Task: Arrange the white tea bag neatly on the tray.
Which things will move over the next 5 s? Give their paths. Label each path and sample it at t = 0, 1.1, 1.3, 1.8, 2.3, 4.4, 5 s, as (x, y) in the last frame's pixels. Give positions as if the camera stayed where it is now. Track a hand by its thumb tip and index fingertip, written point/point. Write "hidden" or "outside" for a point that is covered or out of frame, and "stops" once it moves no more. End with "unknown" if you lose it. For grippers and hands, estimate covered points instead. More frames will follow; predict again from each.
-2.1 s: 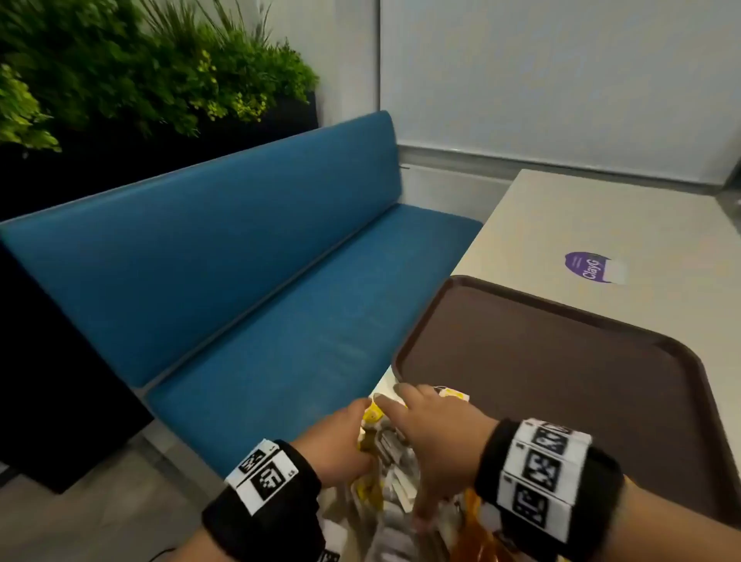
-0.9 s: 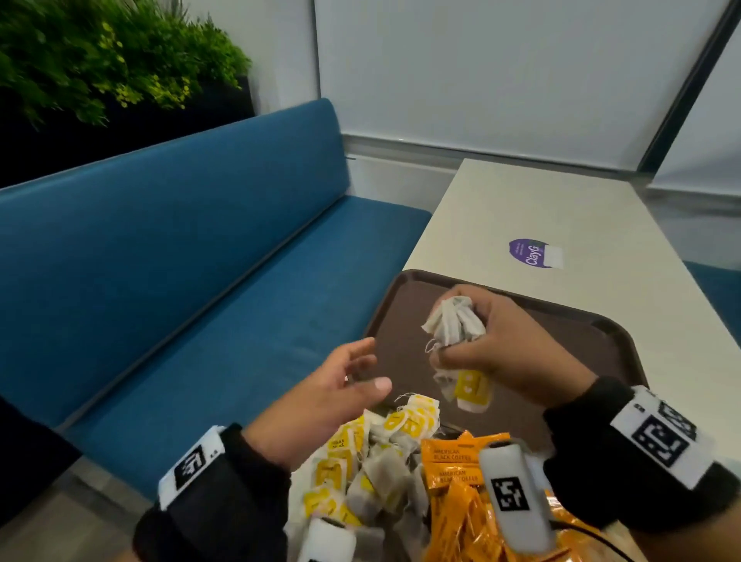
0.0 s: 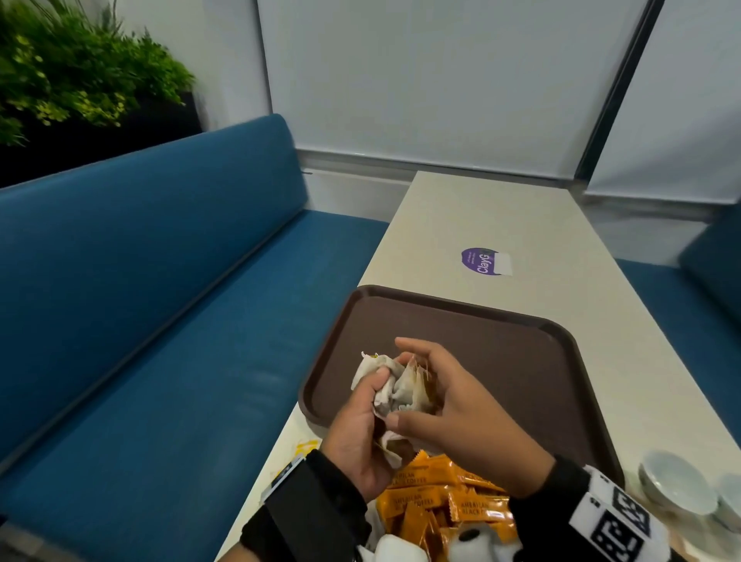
bunch of white tea bags: (391, 394) (373, 407) (355, 394) (335, 371) (342, 386) (326, 383) (357, 400)
white tea bag with yellow tag: hidden (439, 361) (417, 294) (376, 290) (366, 289) stops
white tea bag with yellow tag: hidden (398, 394) (375, 381) (351, 358) (359, 372) (362, 292) (362, 293)
white tea bag with yellow tag: hidden hidden hidden hidden hidden (318, 344) (354, 356)
left hand: (393, 365)/(426, 370) (375, 382)/(409, 392) (353, 369)/(387, 379) (347, 369)/(354, 362) (367, 370)/(369, 377) (336, 394)/(363, 386) (365, 408)/(397, 393)
right hand: (383, 416)/(392, 336) (444, 360)/(448, 356) (422, 288)/(425, 284) (388, 286)/(384, 284) (379, 296)/(369, 287) (373, 300)/(370, 292) (362, 352)/(356, 352)

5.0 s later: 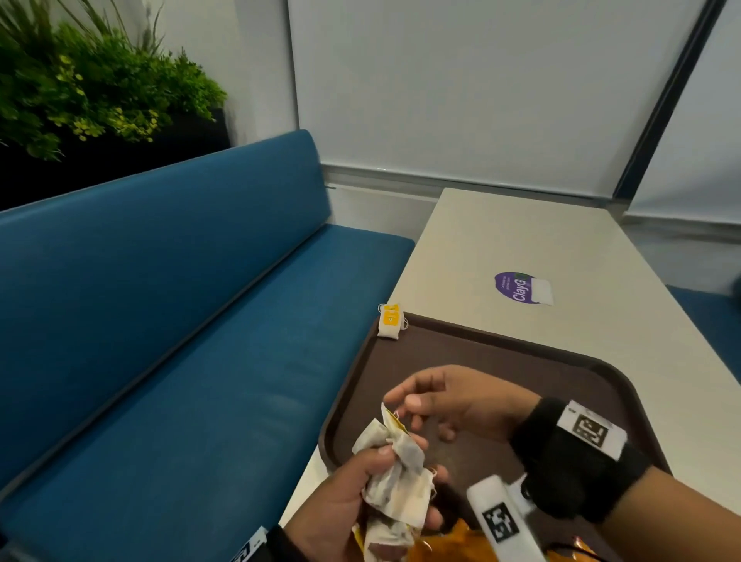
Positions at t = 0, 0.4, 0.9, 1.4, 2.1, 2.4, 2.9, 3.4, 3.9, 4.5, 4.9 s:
bunch of white tea bags: (394, 475) (423, 508) (387, 487) (368, 466) (369, 480) (386, 482) outside (432, 534) (385, 495) (357, 480) (349, 479)
white tea bag with yellow tag: (396, 429) (440, 458) (430, 364) (388, 330) (389, 326) (389, 326) (389, 326) (389, 326) (389, 326) (389, 326) hidden
white tea bag with yellow tag: hidden hidden (376, 453) (356, 437) (358, 447) (377, 444) (459, 464) (450, 468) (426, 383) (393, 334) (387, 331)
white tea bag with yellow tag: hidden hidden hidden hidden hidden hidden hidden hidden (395, 495) (364, 475) (355, 473)
left hand: (408, 497)/(440, 463) (427, 481)/(471, 502) (396, 466)/(434, 475) (379, 463)/(410, 462) (382, 477)/(413, 475) (396, 476)/(430, 470) (444, 520)/(485, 522) (454, 492)/(449, 484) (393, 453)/(401, 446) (364, 440)/(361, 461) (356, 438)/(350, 458)
right hand: (395, 403)/(386, 399) (434, 455)/(435, 443) (430, 352)/(435, 355) (397, 337)/(399, 326) (409, 330)/(419, 311) (386, 399)/(384, 391) (463, 442)/(463, 454) (476, 444)/(472, 417) (444, 380)/(439, 381) (396, 329)/(397, 334) (390, 333)/(393, 329)

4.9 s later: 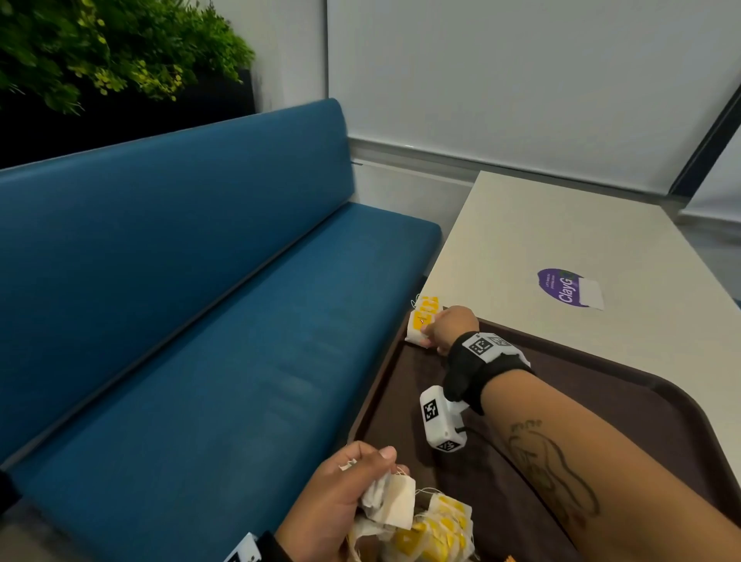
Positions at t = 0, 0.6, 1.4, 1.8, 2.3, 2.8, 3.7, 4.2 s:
bunch of white tea bags: (387, 502) (424, 525) outside (411, 550) (365, 509) (360, 516) outside outside
white tea bag with yellow tag: (398, 501) (442, 524) (521, 547) (463, 388) (420, 339) stops
white tea bag with yellow tag: hidden hidden hidden hidden hidden hidden (469, 543) (497, 483)
left hand: (395, 455)/(388, 477) (410, 437)/(439, 476) (502, 540)/(502, 554) (436, 489)/(455, 502) (389, 469)/(412, 473) (376, 465)/(404, 477) (441, 461)/(509, 498) (499, 522)/(501, 517)
right hand: (425, 328)/(430, 325) (443, 515)/(445, 476) (536, 544)/(508, 528) (470, 379)/(476, 384) (423, 342)/(422, 335) (419, 340)/(429, 334) outside/(470, 552) (514, 500)/(513, 498)

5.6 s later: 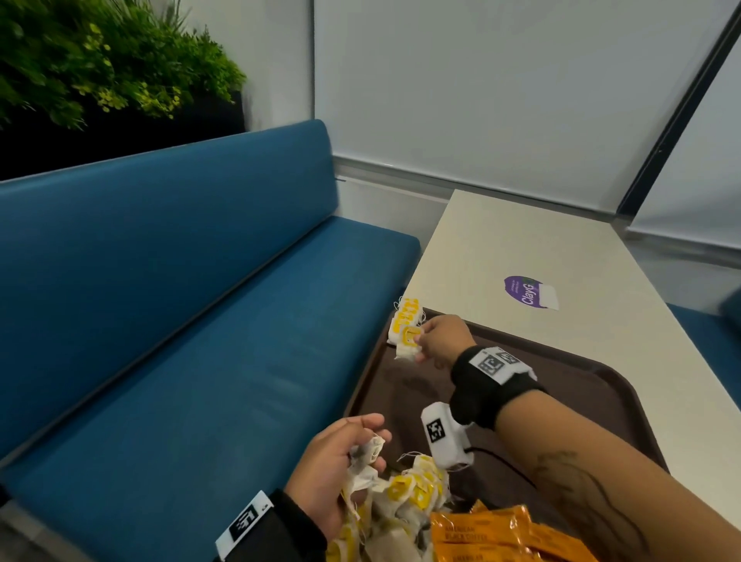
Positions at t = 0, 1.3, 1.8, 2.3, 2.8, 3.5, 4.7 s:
bunch of white tea bags: (364, 463) (435, 498) (432, 507) (398, 508) (370, 459) (347, 462) hidden
white tea bag with yellow tag: hidden (448, 462) (451, 465) (439, 455) (402, 368) (394, 346) (397, 346)
left hand: (371, 437)/(387, 424) (440, 467)/(448, 426) (435, 447)/(454, 432) (429, 462)/(434, 442) (385, 411)/(390, 403) (346, 451)/(367, 409) (415, 440)/(410, 400)
right hand: (417, 337)/(415, 339) (458, 484)/(452, 446) (453, 487)/(465, 459) (445, 447)/(449, 408) (408, 358)/(412, 361) (402, 335)/(400, 337) (412, 471)/(427, 470)

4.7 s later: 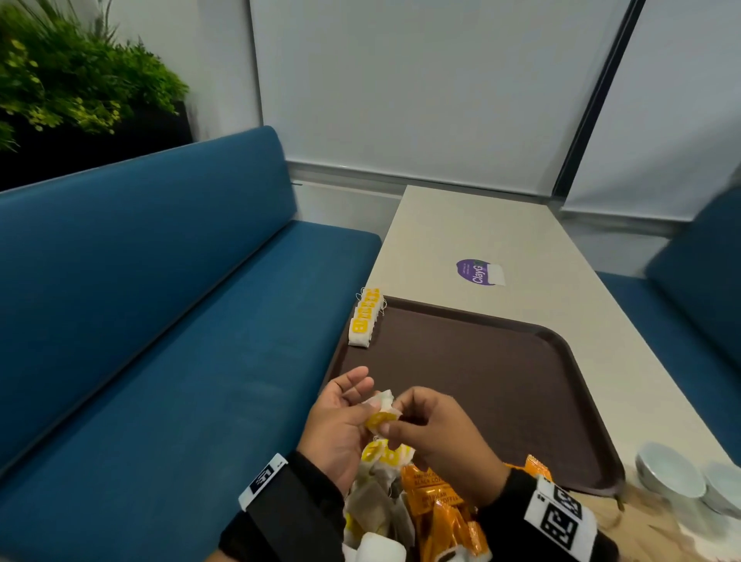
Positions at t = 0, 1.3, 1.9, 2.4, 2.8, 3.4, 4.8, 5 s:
white tea bag with yellow tag: (381, 413) (357, 337) stops
bunch of yellow-tagged tea bags: hidden (320, 487) (311, 532) (319, 519) (332, 498) (332, 493) (372, 439) (367, 448)
left hand: (379, 403)/(371, 369) (326, 405)/(329, 388) outside/(305, 463) (312, 533)/(303, 499) (311, 516)/(304, 500) (319, 520)/(312, 493) (368, 396)/(397, 415) (382, 405)/(403, 415)
right hand: (378, 427)/(390, 424) (366, 342)/(374, 332) outside/(303, 457) outside/(312, 487) (330, 520)/(319, 475) (334, 506)/(318, 473) (398, 397)/(399, 396) (387, 419)/(395, 415)

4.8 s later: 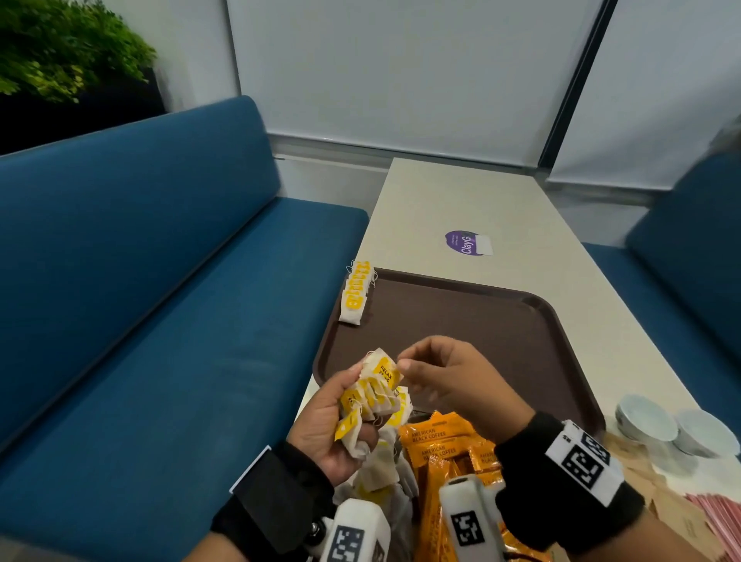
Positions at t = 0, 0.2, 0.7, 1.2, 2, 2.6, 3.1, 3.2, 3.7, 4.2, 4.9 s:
bunch of yellow-tagged tea bags: (370, 400) (367, 407) (363, 413) (330, 396) (305, 393) (326, 400) (333, 412) (331, 414) (328, 404) (336, 389) (314, 384)
white tea bag with yellow tag: hidden hidden (380, 381) (373, 325) (350, 314) (347, 311) (347, 311) (347, 311) (347, 311) (347, 311) hidden
white tea bag with yellow tag: hidden hidden hidden (342, 365) (316, 364) (338, 369) (343, 377) (342, 378) (339, 354) (355, 328) (350, 308)
left hand: (365, 360)/(393, 376) (379, 366)/(400, 376) (358, 372)/(382, 369) (350, 354)/(358, 370) (316, 366)/(333, 371) (327, 364)/(352, 361) (335, 375)/(360, 366) (330, 379)/(355, 369) (328, 368)/(349, 350) (342, 371)/(357, 347) (313, 380)/(332, 361)
right hand: (394, 359)/(395, 358) (384, 381)/(391, 376) (375, 402)/(389, 391) (381, 315)/(391, 312) (350, 308)/(356, 307) (338, 360)/(349, 364) (347, 383)/(356, 379) (345, 384)/(358, 382) (349, 345)/(352, 347) (366, 322)/(372, 323) (360, 296)/(361, 298)

